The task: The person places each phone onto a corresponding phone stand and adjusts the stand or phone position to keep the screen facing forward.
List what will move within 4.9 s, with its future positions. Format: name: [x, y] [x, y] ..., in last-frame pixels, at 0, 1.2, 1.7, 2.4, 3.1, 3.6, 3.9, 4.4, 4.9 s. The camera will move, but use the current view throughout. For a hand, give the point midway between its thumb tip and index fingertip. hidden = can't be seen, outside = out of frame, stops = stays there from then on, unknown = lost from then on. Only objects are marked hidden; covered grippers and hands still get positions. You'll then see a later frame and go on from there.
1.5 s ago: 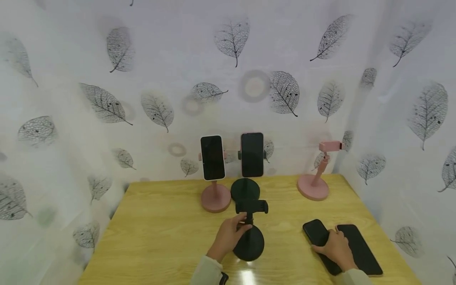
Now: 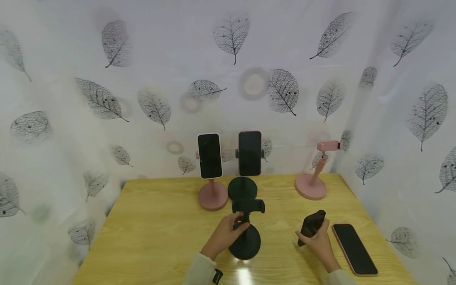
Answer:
black phone: [312, 226] [262, 215] [258, 212] [254, 210] [253, 209] [251, 209] [250, 207] stops
left hand: [250, 220] [254, 225] [251, 223] [242, 210] [237, 214] [235, 218] [235, 217] [234, 218] [231, 217]
right hand: [307, 225] [258, 208] [253, 207] [250, 208] [250, 207] [248, 207] [248, 206] [247, 204] [246, 201]

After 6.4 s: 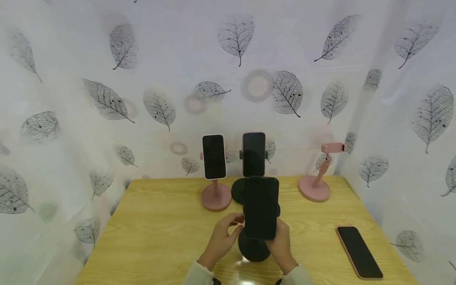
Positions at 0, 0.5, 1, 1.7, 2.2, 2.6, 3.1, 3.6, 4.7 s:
black phone: [261, 208] [279, 181] [293, 160] stops
black phone stand: [256, 240] [272, 210] [283, 188] stops
phone in pink case: [359, 253] [359, 253] [359, 253] [359, 248] [353, 254] [353, 256] [352, 253] [353, 253] [328, 244]
pink phone stand: [320, 175] [320, 175] [320, 175] [320, 175] [320, 175] [320, 175] [324, 179] [327, 202] [254, 221]
left hand: [245, 222] [240, 227] [264, 213] [276, 197] [300, 197] [318, 171] [328, 177] [328, 202] [259, 220]

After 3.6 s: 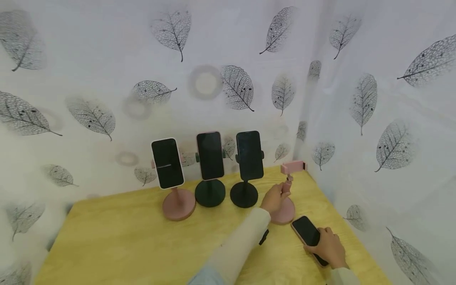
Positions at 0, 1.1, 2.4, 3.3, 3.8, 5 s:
phone in pink case: [312, 240] [289, 236] [274, 219] [254, 217] [228, 220] [221, 220]
pink phone stand: [286, 194] [216, 227] [210, 218] [220, 228] [225, 235] [217, 240]
left hand: [288, 192] [222, 224] [216, 215] [226, 221] [231, 228] [213, 212]
right hand: [311, 240] [291, 236] [274, 214] [255, 210] [233, 210] [223, 213]

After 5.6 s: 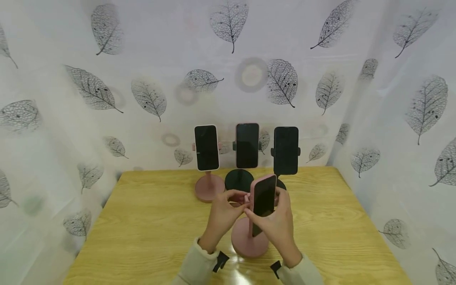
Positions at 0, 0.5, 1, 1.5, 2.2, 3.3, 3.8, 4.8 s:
phone in pink case: [263, 204] [264, 203] [265, 201] [263, 201] [260, 200] [262, 201] [248, 205] [167, 158]
pink phone stand: [250, 225] [251, 225] [251, 225] [251, 226] [249, 228] [251, 231] [241, 235] [174, 189]
left hand: [249, 200] [248, 202] [247, 205] [246, 204] [246, 203] [253, 210] [241, 226] [170, 182]
right hand: [258, 200] [259, 197] [260, 196] [259, 195] [259, 194] [286, 201] [266, 229] [261, 236]

